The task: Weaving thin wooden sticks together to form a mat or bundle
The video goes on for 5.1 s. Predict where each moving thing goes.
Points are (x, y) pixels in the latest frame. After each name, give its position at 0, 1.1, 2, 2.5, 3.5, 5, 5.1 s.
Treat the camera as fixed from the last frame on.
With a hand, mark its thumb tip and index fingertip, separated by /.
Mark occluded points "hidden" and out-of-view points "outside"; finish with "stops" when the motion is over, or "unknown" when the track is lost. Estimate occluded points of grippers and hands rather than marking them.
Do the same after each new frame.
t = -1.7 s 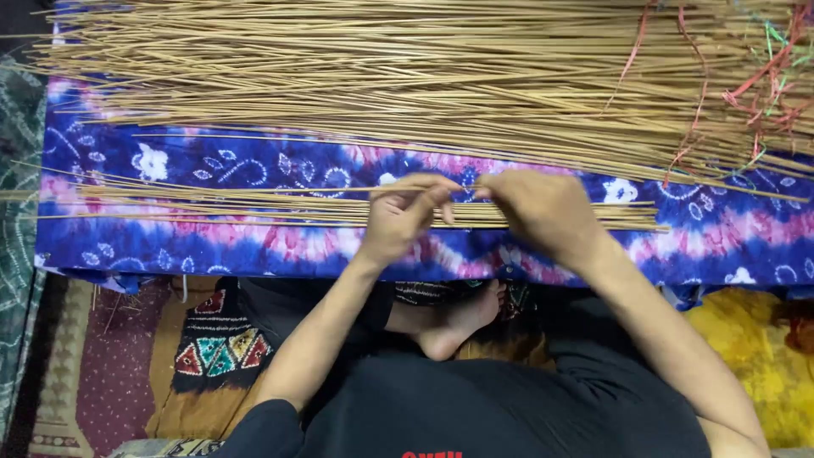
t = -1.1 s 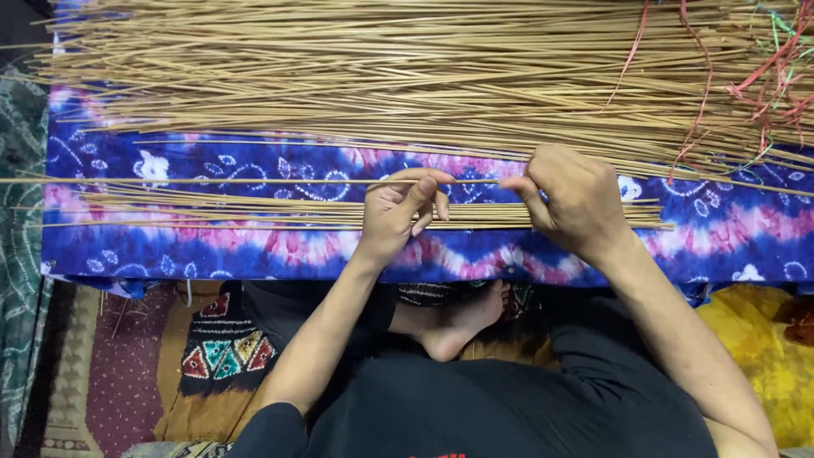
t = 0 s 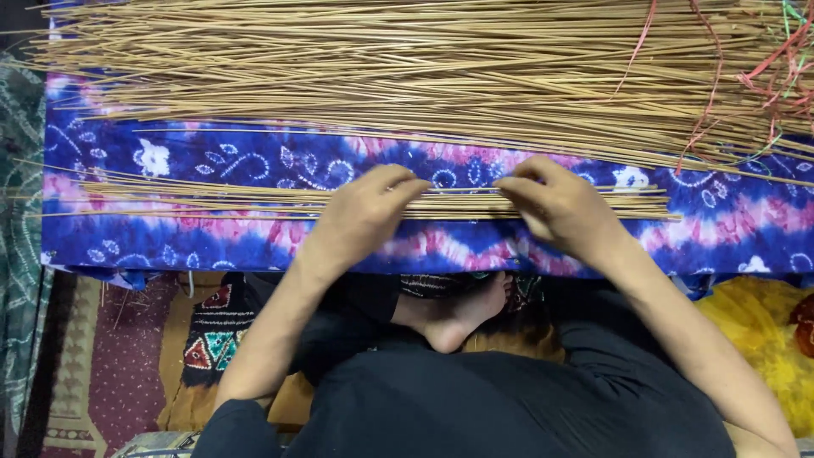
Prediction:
small bundle of thin wooden sticks: (369, 204) (369, 207) (398, 216) (378, 210) (350, 210) (381, 198) (380, 198)
left hand: (411, 192)/(423, 188) (409, 214)/(408, 205) (422, 227)/(421, 207) (427, 213)/(405, 203) (458, 206)/(447, 204) (406, 198)/(414, 190) (407, 200)/(415, 192)
right hand: (515, 193)/(501, 186) (502, 221)/(506, 208) (499, 224)/(510, 219) outside/(681, 106) (647, 140)/(614, 130) (503, 203)/(490, 179) (505, 204)/(490, 181)

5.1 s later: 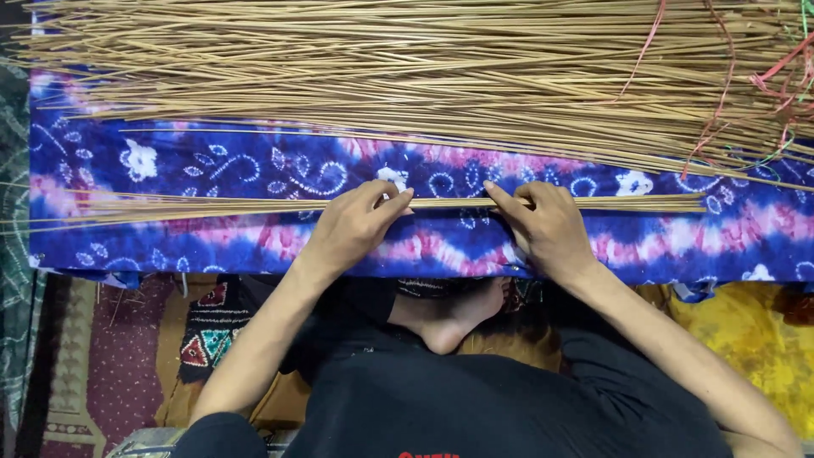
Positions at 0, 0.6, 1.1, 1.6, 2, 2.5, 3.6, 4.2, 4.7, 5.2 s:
left hand: (403, 205)/(410, 197) (402, 205)/(403, 199) (402, 208)/(400, 206) (403, 218)/(406, 204) (409, 188)/(415, 178) (437, 100)/(434, 97) (416, 108)/(397, 111) (434, 115)/(434, 107) (455, 130)/(464, 130) (427, 114)/(434, 112)
right hand: (504, 209)/(488, 185) (503, 210)/(483, 196) (496, 215)/(481, 199) (487, 225)/(479, 198) (491, 189)/(490, 167) (478, 102)/(479, 98) (539, 81)/(527, 73) (521, 110)/(519, 83) (492, 138)/(485, 130) (541, 116)/(536, 109)

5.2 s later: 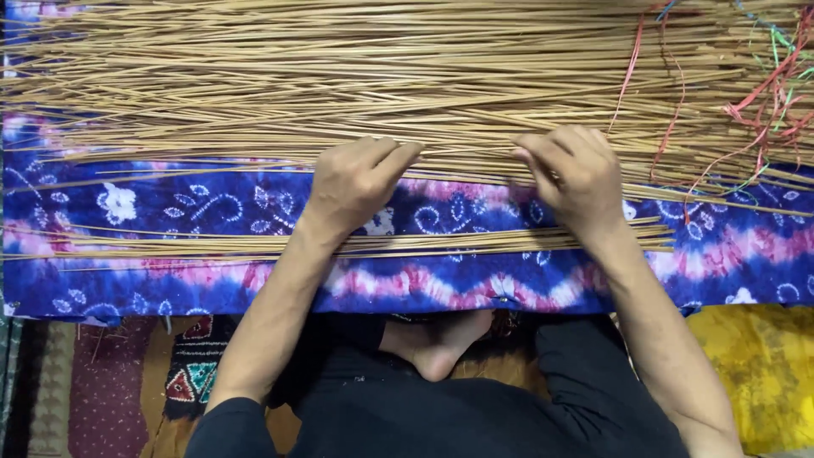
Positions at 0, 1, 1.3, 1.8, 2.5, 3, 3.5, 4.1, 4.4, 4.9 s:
left hand: (410, 154)/(417, 152) (422, 171)/(423, 170) (433, 179)/(426, 177) (436, 187)/(427, 190) (434, 187)/(427, 189) (409, 169)/(407, 168) (432, 181)/(425, 179) (411, 161)/(412, 159) (400, 156)/(399, 153) (404, 161)/(406, 161)
right hand: (523, 151)/(518, 144) (492, 175)/(492, 172) (486, 178)/(481, 176) (476, 191)/(464, 190) (471, 190)/(458, 183) (484, 186)/(474, 179) (465, 198)/(456, 187) (486, 183)/(474, 172) (495, 156)/(481, 152) (479, 155)/(472, 154)

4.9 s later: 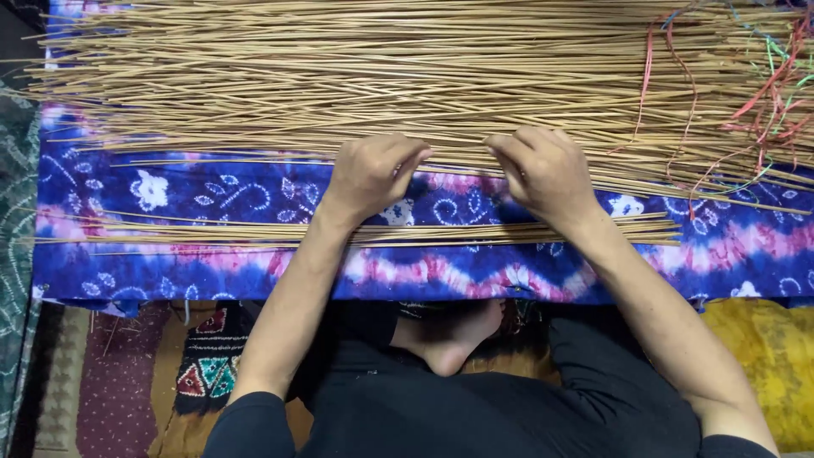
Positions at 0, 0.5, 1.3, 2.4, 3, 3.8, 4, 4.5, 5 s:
left hand: (427, 152)/(428, 153) (429, 160)/(426, 161) (432, 166)/(418, 164) (426, 168)/(428, 163) (427, 169)/(424, 165) (433, 172)/(405, 168) (420, 154)/(416, 153) (415, 157)/(420, 156) (424, 168)/(429, 168)
right hand: (497, 149)/(490, 148) (496, 167)/(491, 163) (490, 168)/(482, 168) (496, 161)/(487, 160) (494, 163)/(483, 164) (483, 167)/(470, 166) (508, 158)/(498, 157) (498, 162)/(494, 160) (489, 170)/(485, 169)

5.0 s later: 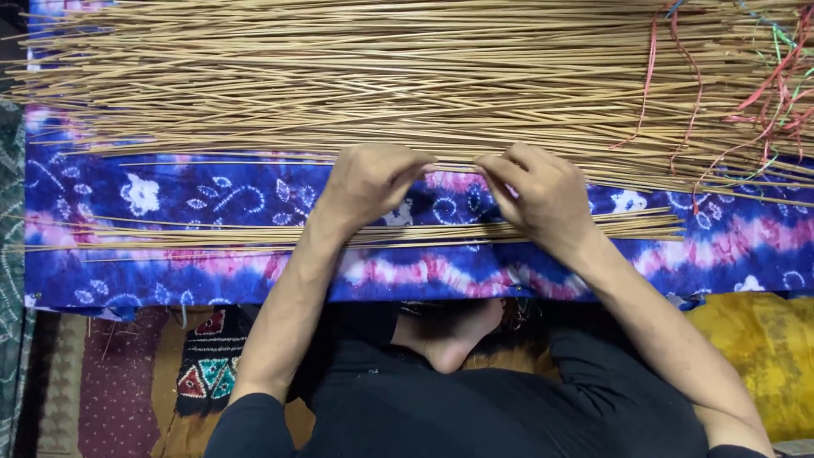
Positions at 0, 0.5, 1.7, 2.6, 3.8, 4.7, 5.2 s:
thin wooden stick: hidden hidden (470, 168) (425, 156) (401, 157) (385, 163) (340, 177)
left hand: (423, 168)/(428, 168) (405, 148)/(410, 144) (434, 171)/(450, 164) (419, 154)/(431, 149) (423, 160)/(436, 152) (435, 170)/(445, 154) (450, 180)/(457, 167)
right hand: (489, 168)/(485, 168) (505, 158)/(501, 155) (470, 174)/(460, 175) (496, 158)/(484, 152) (503, 156)/(496, 150) (485, 165)/(478, 160) (480, 174)/(470, 167)

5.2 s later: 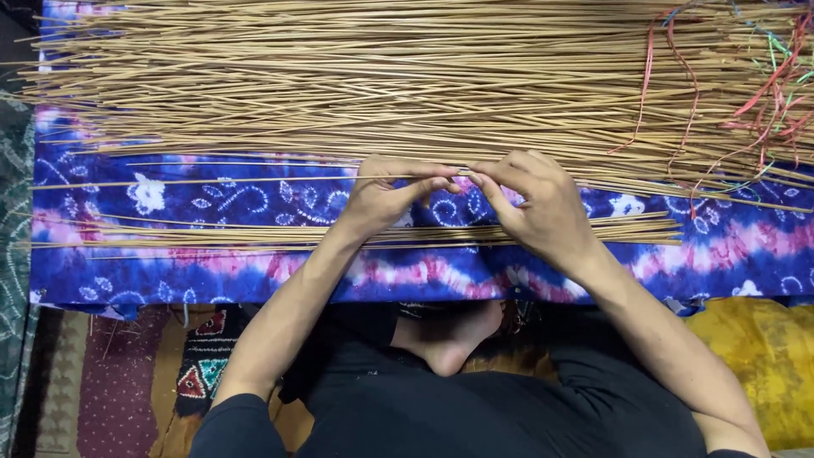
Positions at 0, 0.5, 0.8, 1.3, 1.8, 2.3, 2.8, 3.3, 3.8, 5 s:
thin wooden stick: (343, 178) (318, 157) (311, 175) (306, 165) (303, 140) hidden hidden hidden hidden hidden
left hand: (451, 182)/(458, 170) (431, 170)/(435, 154) (448, 181)/(452, 167) (432, 167)/(438, 155) (423, 155)/(426, 144) (440, 175)/(436, 180) (431, 165)/(435, 162) (434, 171)/(428, 172) (435, 172)/(425, 174) (441, 175)/(430, 172)
right hand: (481, 177)/(471, 170) (494, 170)/(478, 163) (488, 175)/(476, 169) (505, 166)/(491, 159) (498, 169)/(483, 162) (502, 165)/(489, 157) (496, 171)/(487, 167) (493, 171)/(484, 171) (489, 174)/(481, 174) (492, 172)/(492, 170)

